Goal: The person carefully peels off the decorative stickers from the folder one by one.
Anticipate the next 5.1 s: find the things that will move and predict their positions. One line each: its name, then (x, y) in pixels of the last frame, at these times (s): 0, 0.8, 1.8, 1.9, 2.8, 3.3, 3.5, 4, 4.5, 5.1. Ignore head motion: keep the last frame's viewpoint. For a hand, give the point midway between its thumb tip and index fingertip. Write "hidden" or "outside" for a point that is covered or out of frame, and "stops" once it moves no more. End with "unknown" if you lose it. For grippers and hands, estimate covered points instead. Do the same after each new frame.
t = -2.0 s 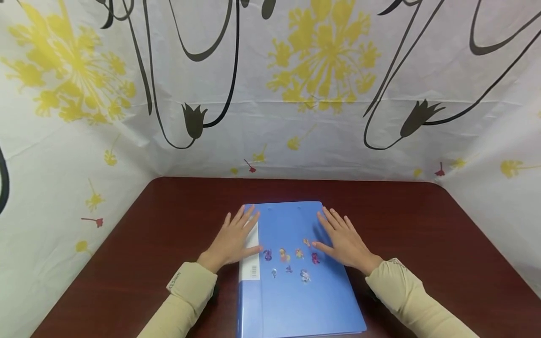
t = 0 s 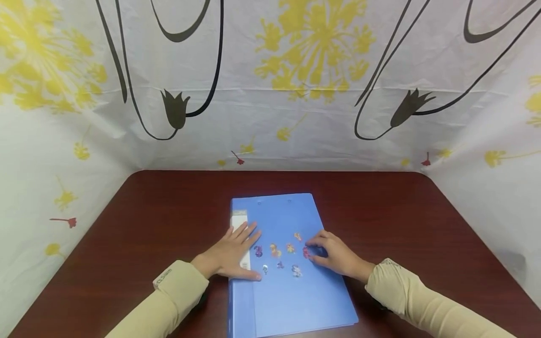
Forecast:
pink pony sticker: (307, 253) (307, 253) (309, 254) (309, 254) (338, 239) (344, 236) stops
right hand: (313, 252) (313, 253) (317, 253) (318, 253) (345, 234) (351, 232) (351, 231) (351, 231) (335, 233) (308, 235)

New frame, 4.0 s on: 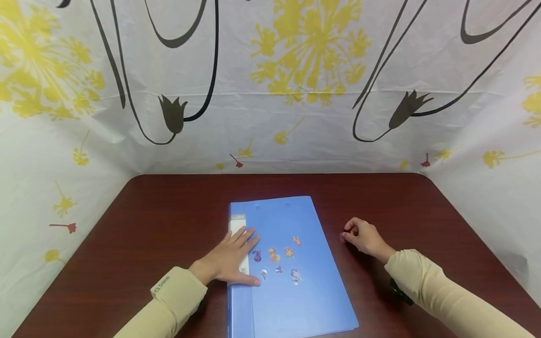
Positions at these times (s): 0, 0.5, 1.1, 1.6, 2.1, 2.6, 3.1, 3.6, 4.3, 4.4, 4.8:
peach pony sticker: (297, 240) (297, 240) (297, 240) (295, 241) (296, 240) (295, 241) (295, 240) (297, 241) (350, 229) (355, 230) (362, 237)
right hand: (350, 234) (334, 236) (306, 238) (303, 239) (303, 240) (301, 241) (302, 239) (304, 239) (359, 229) (362, 230) (368, 236)

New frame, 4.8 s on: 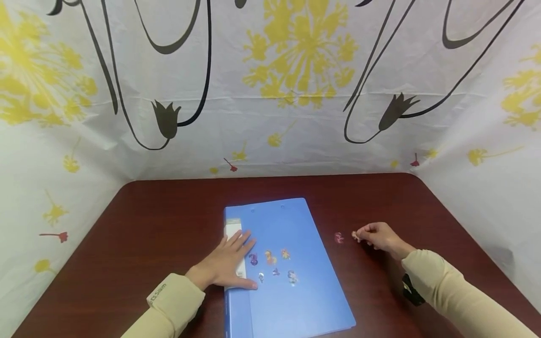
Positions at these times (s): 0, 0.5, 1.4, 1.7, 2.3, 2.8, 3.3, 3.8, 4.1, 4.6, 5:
right hand: (362, 235) (361, 237) (355, 230) (327, 232) (289, 252) (285, 253) (287, 256) (287, 255) (288, 254) (291, 256) (293, 253)

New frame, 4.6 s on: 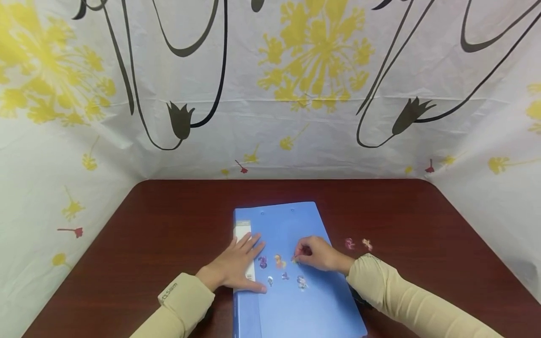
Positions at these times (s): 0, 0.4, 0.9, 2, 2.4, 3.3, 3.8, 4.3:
yellow-orange pony sticker: (295, 259) (296, 259) (337, 240) (384, 243) stops
right hand: (301, 260) (304, 257) (343, 238) (390, 240) (391, 242) (332, 255) (309, 275) (304, 283)

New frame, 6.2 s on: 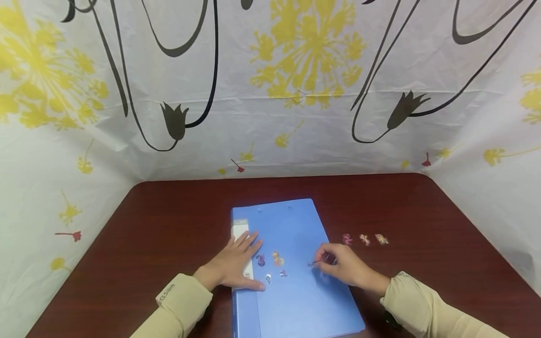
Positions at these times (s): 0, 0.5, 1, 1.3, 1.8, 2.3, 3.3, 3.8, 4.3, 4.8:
white and purple pony sticker: (314, 264) (348, 243) (389, 228) (399, 235) stops
right hand: (322, 265) (358, 245) (400, 230) (407, 237) (409, 241) (411, 241) (334, 239) (291, 267) (287, 272) (288, 274)

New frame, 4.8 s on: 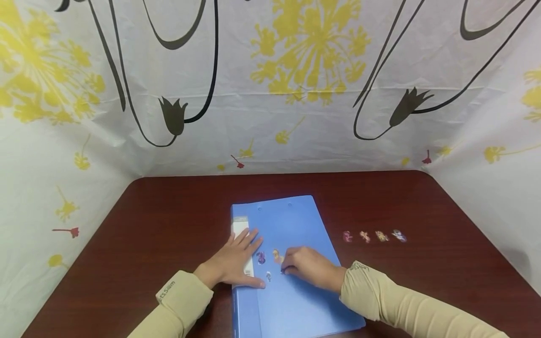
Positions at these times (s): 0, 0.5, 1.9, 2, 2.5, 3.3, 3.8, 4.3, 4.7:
small purple sticker: (283, 271) (283, 271) (360, 232) (369, 228) (406, 229) (415, 232) stops
right hand: (288, 273) (288, 273) (368, 230) (378, 227) (415, 227) (422, 234) (425, 233) (364, 226) (317, 235)

